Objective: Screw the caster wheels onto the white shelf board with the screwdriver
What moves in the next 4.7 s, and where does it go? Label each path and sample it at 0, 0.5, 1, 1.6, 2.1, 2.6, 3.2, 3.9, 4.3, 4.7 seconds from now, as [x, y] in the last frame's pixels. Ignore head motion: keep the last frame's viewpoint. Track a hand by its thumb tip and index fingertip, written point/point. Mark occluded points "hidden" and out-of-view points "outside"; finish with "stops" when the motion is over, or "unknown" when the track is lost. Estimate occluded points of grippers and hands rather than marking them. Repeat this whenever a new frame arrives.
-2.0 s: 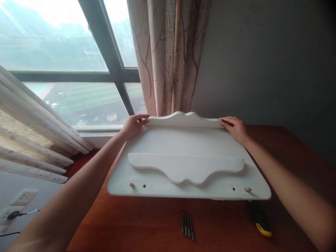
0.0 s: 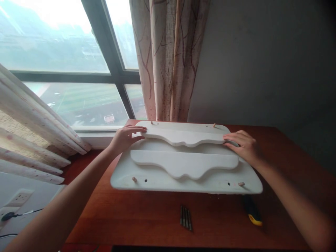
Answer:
yellow and black screwdriver: [251, 208] [251, 208] [251, 208] [246, 208] [258, 208] [302, 209] [242, 232] [204, 217] [179, 207] [177, 206]
bunch of dark screws: [186, 218] [186, 218] [186, 218] [186, 218] [186, 218] [188, 222] [187, 223] [165, 215] [142, 206] [138, 204]
left hand: [145, 137]/[147, 131] [128, 142]/[128, 136] [117, 169]/[120, 160] [123, 199]/[122, 199] [163, 222]/[169, 213] [185, 231]/[190, 222] [185, 226]/[190, 223] [163, 218]/[168, 212] [141, 211]/[146, 203] [137, 210]/[141, 201]
right hand: [224, 142]/[221, 140] [246, 149]/[242, 145] [260, 180]/[253, 172] [241, 188]/[243, 185] [249, 190]/[250, 190] [296, 208]/[292, 200] [245, 233]/[233, 221] [207, 219]/[198, 211] [181, 211]/[174, 200] [184, 211]/[179, 198]

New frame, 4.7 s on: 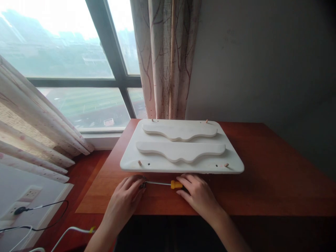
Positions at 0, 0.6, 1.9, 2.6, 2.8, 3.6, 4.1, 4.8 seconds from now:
white shelf board: [181, 143] [181, 143] [155, 130] stops
yellow and black screwdriver: [175, 185] [175, 185] [175, 185] [170, 181] [159, 172] [151, 160] stops
bunch of dark screws: [142, 185] [142, 183] [142, 183] [140, 179] [131, 171] [124, 162] stops
left hand: [142, 188]/[145, 182] [125, 164]/[125, 156] [112, 157]/[107, 154] [141, 181]/[143, 175] [133, 171]/[135, 168] [126, 163]/[128, 158] [175, 188]/[174, 195] [186, 187]/[180, 198]
right hand: [180, 189]/[176, 179] [242, 163]/[238, 158] [209, 155]/[208, 150] [180, 184]/[173, 180] [168, 176]/[162, 171] [163, 166]/[159, 156] [187, 182]/[182, 175] [186, 186]/[190, 199]

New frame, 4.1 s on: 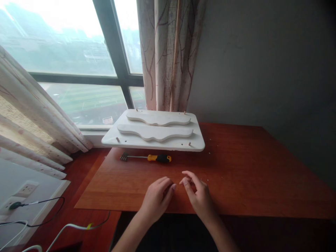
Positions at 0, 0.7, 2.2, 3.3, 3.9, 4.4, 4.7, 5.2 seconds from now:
left hand: [174, 186]/[173, 193] [184, 186]/[178, 197] stops
right hand: [185, 181]/[181, 174] [185, 185]/[188, 197] stops

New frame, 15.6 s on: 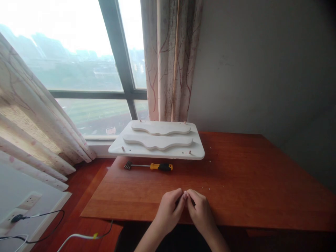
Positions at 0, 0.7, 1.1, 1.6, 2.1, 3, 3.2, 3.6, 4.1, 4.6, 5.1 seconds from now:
left hand: [185, 195]/[180, 206] [185, 195]/[179, 206] [185, 195]/[180, 206] [185, 195]/[180, 206] [185, 195]/[179, 206] [185, 195]/[180, 206] [185, 195]/[180, 206] [185, 195]/[180, 207] [185, 195]/[180, 206] [185, 195]/[180, 206] [176, 187]/[172, 199]
right hand: [186, 194]/[188, 206] [186, 194]/[188, 206] [187, 194]/[188, 206] [186, 194]/[188, 206] [186, 194]/[188, 206] [186, 194]/[188, 206] [186, 194]/[188, 206] [187, 194]/[187, 207] [186, 194]/[188, 206] [187, 194]/[187, 206] [187, 188]/[185, 196]

